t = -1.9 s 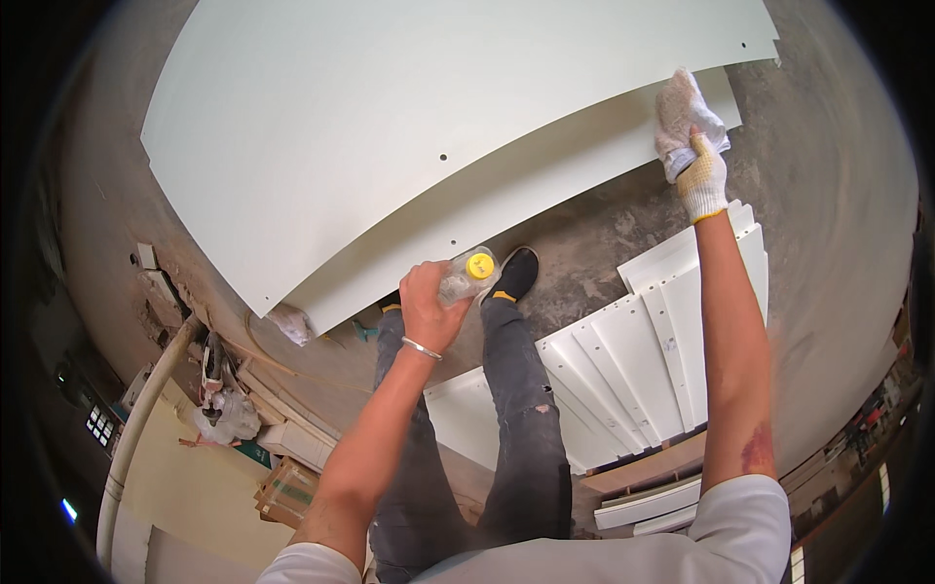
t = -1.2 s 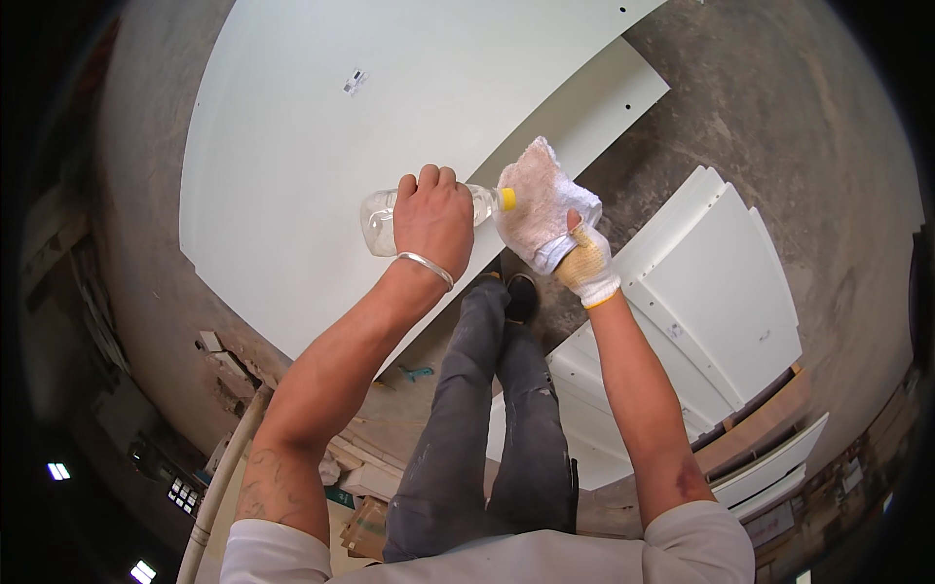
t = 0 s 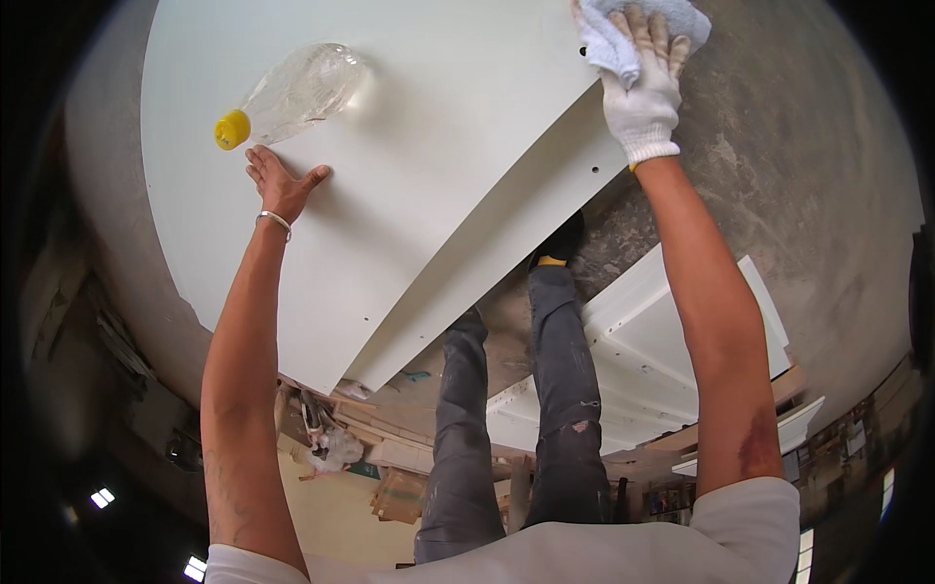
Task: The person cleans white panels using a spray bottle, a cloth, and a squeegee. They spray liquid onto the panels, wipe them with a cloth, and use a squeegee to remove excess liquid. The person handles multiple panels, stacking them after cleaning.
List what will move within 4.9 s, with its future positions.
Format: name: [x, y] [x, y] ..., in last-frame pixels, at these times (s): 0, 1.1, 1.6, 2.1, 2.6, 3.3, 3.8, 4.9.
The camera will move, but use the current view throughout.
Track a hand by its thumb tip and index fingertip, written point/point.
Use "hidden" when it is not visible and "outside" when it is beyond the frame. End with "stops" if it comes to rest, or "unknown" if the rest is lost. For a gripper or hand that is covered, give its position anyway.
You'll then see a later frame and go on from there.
white cleaning cloth: [640, 32] outside outside outside [654, 7] [569, 97] [408, 292] [649, 28]
left hand: [329, 168]/[258, 145] [341, 188]/[269, 152] [332, 188]/[275, 158] [344, 191]/[271, 158] [342, 178]/[270, 144] [342, 161]/[266, 132] [345, 156]/[274, 132] [340, 174]/[269, 141]
right hand: [580, 76]/[588, 31] outside outside outside [614, 23]/outside [529, 138]/[532, 99] [431, 292]/[410, 276] [625, 73]/[615, 30]

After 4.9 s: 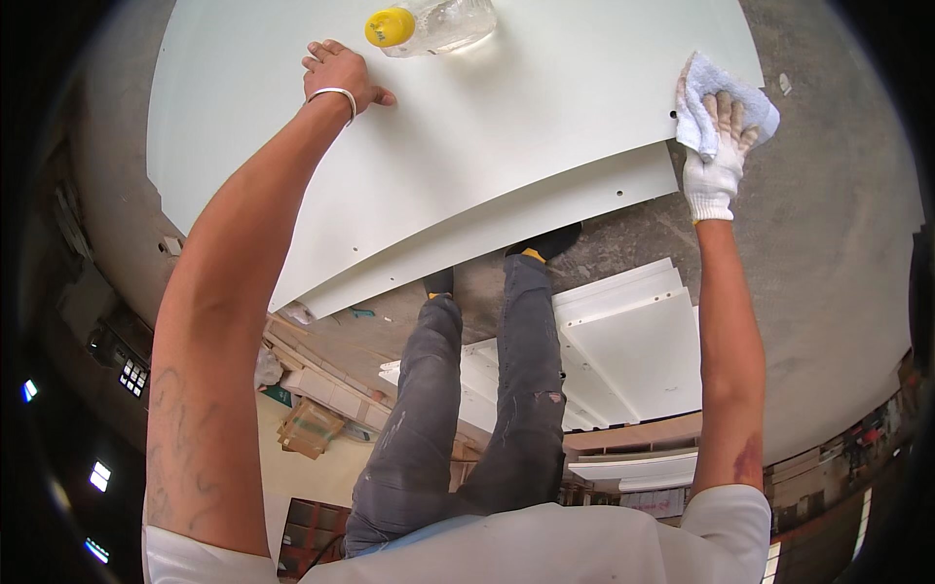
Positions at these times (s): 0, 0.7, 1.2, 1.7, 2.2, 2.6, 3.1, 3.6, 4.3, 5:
clear plastic bottle with yellow cap: [438, 23] [438, 23] [442, 32] [479, 58] [493, 26] outside hidden hidden hidden hidden
white cleaning cloth: [722, 111] [713, 83] outside hidden hidden hidden hidden hidden [679, 60] [678, 70]
left hand: [386, 102]/[326, 41] [357, 105]/[331, 60] [436, 90]/[389, 79] [509, 88]/[471, 108] [533, 44]/[506, 83] outside/[458, 2] unknown
right hand: [682, 132]/[694, 98] [679, 110]/[693, 66] [661, 28]/outside unknown

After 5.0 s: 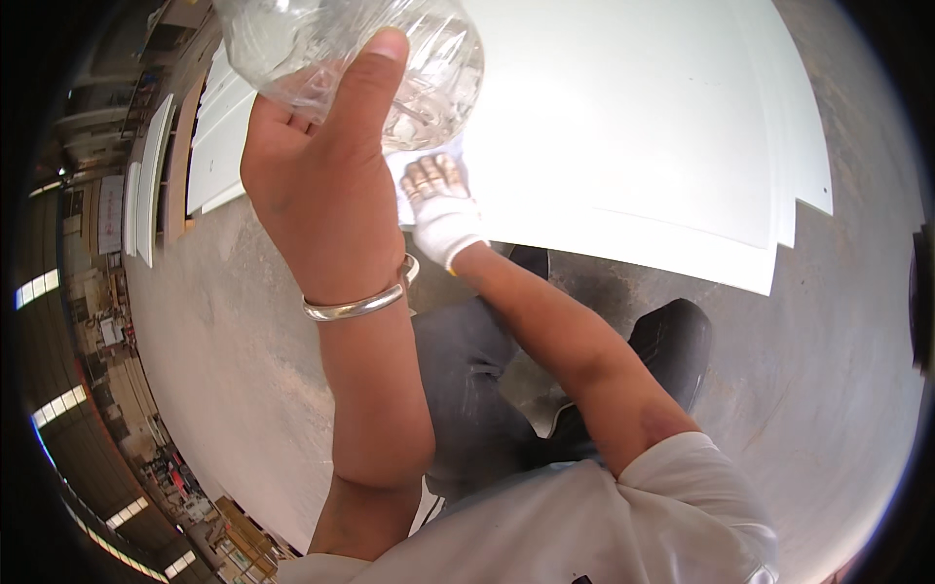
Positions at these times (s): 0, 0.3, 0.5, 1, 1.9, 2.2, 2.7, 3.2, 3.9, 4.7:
clear plastic bottle with yellow cap: [355, 55] [393, 45] [490, 80] [831, 247] [840, 323] [832, 281] [797, 95] [741, 38] [643, 75] [829, 261]
white cleaning cloth: [431, 175] [499, 173] [771, 243] [722, 216] [655, 205] [831, 311] [797, 256] [741, 130] [739, 229] [732, 55]
left hand: [394, 47]/[348, 43] [440, 52]/[391, 52] [512, 134]/[460, 115] [807, 255]/[794, 202] [815, 330]/[816, 287] [805, 298]/[791, 256] [819, 134]/[772, 79] [766, 49]/[720, 33] [666, 77]/[615, 68] [844, 260]/[813, 272]
right hand: [418, 209]/[410, 174] [495, 210]/[480, 183] [749, 251]/[766, 216] [696, 226]/[722, 193] [640, 230]/[633, 196] [834, 323]/[840, 306] [769, 265]/[805, 249] [715, 139]/[729, 110] [730, 263]/[722, 218] [745, 90]/[720, 69]

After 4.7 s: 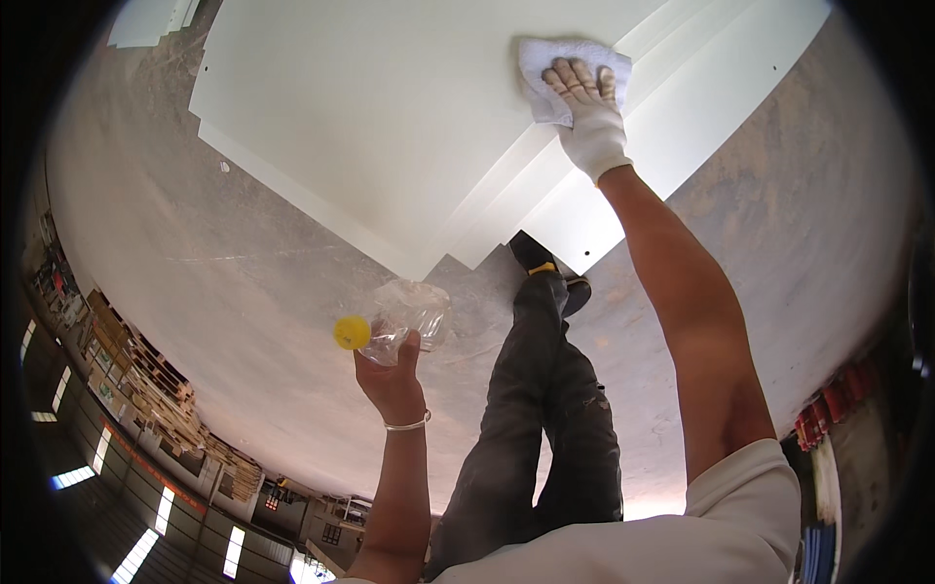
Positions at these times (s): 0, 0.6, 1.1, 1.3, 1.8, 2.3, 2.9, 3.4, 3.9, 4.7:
clear plastic bottle with yellow cap: [399, 321] [418, 320] [607, 321] [667, 296] [662, 283] [624, 274] [657, 247] [691, 183] [688, 207] [685, 62]
white cleaning cloth: [574, 79] [596, 66] [523, 130] [634, 24] [478, 177] [476, 184] [500, 160] outside [542, 121] [720, 24]
left hand: [409, 334]/[378, 315] [435, 324]/[399, 323] [625, 320]/[586, 334] [684, 295]/[650, 313] [677, 283]/[644, 296] [638, 273]/[611, 284] [672, 237]/[645, 255] [712, 178]/[675, 194] [706, 201]/[667, 219] [695, 68]/[687, 45]
right hand: [548, 118]/[534, 83] [592, 109]/[567, 79] [551, 142]/[519, 144] [650, 51]/[617, 46] [504, 198]/[471, 192] [496, 192]/[486, 185] [536, 167]/[507, 167] [724, 7]/outside [571, 140]/[536, 133] [743, 12]/[723, 21]

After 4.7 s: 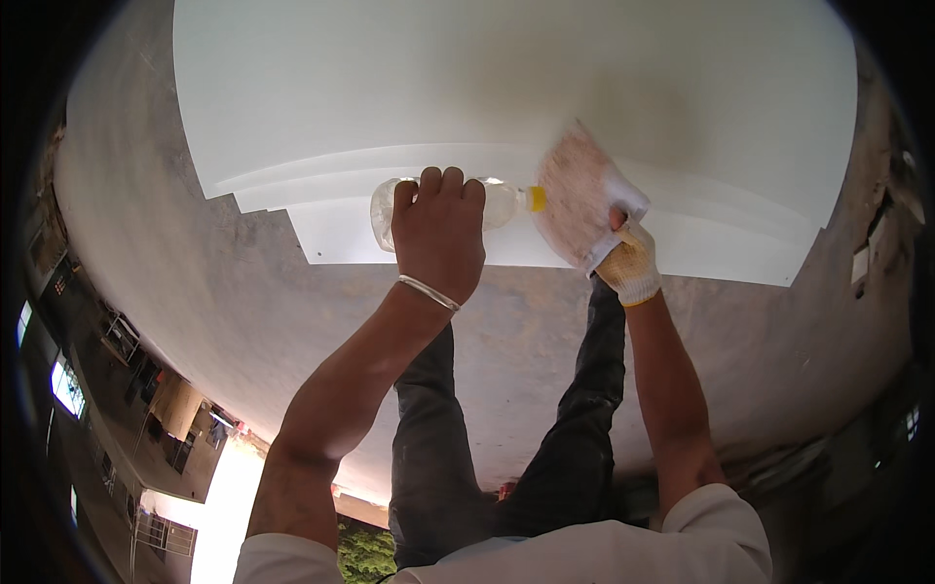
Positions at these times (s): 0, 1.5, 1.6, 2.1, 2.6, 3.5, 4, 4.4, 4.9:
clear plastic bottle with yellow cap: [446, 209] [380, 264] [375, 261] [369, 263] [344, 297] [573, 53] [669, 4] stops
white cleaning cloth: [584, 197] [416, 141] [445, 140] [376, 143] [359, 145] [697, 181] [693, 176] [689, 169] [686, 168]
left hand: [453, 218]/[465, 198] [396, 283]/[365, 261] [392, 280]/[360, 259] [391, 279]/[359, 263] [360, 312]/[332, 300] [546, 70]/[512, 40] [654, 23]/outside [549, 63]/outside [521, 58]/outside
right hand: [618, 209]/[598, 197] [416, 183]/[396, 153] [445, 181]/[429, 151] [382, 177]/[359, 151] [354, 185]/[337, 164] [679, 208]/[680, 178] [672, 191]/[678, 165] [673, 200]/[676, 174] [672, 200]/[672, 176]

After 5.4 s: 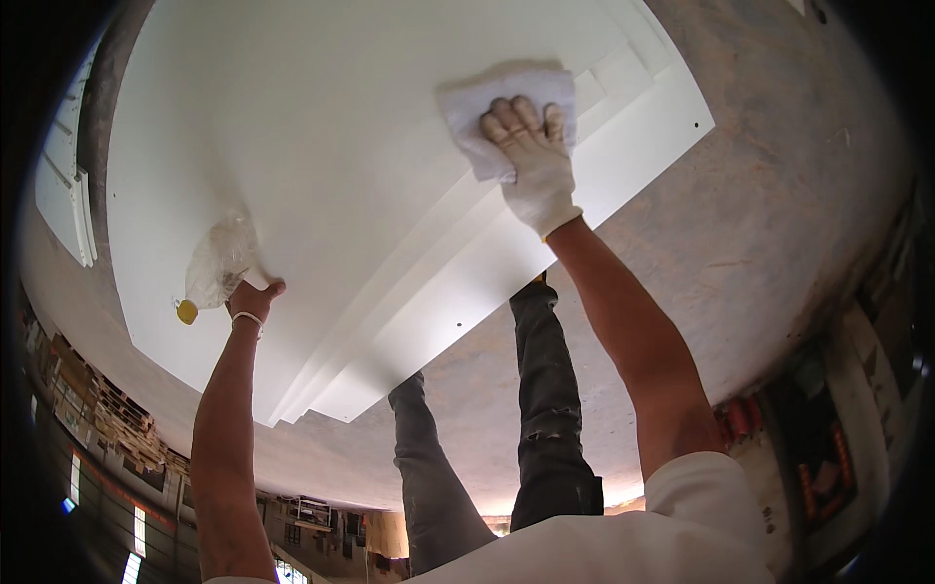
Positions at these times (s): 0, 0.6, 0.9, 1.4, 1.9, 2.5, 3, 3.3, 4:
white cleaning cloth: [508, 117] [563, 89] [535, 115] [613, 34] [545, 82] [584, 64] [518, 115] [473, 112] [398, 226]
left hand: [280, 286]/[233, 263] [283, 288]/[236, 265] [284, 287]/[238, 265] [287, 287]/[240, 263] [291, 286]/[246, 263] [286, 286]/[244, 258] [290, 281]/[248, 262] [295, 274]/[247, 257] [295, 260]/[231, 252]
right hand: [496, 148]/[485, 114] [552, 109]/[544, 73] [517, 136]/[512, 89] [576, 54]/[606, 25] [510, 115]/[511, 68] [550, 98]/[555, 55] [517, 158]/[493, 122] [449, 150]/[446, 102] [405, 260]/[378, 238]

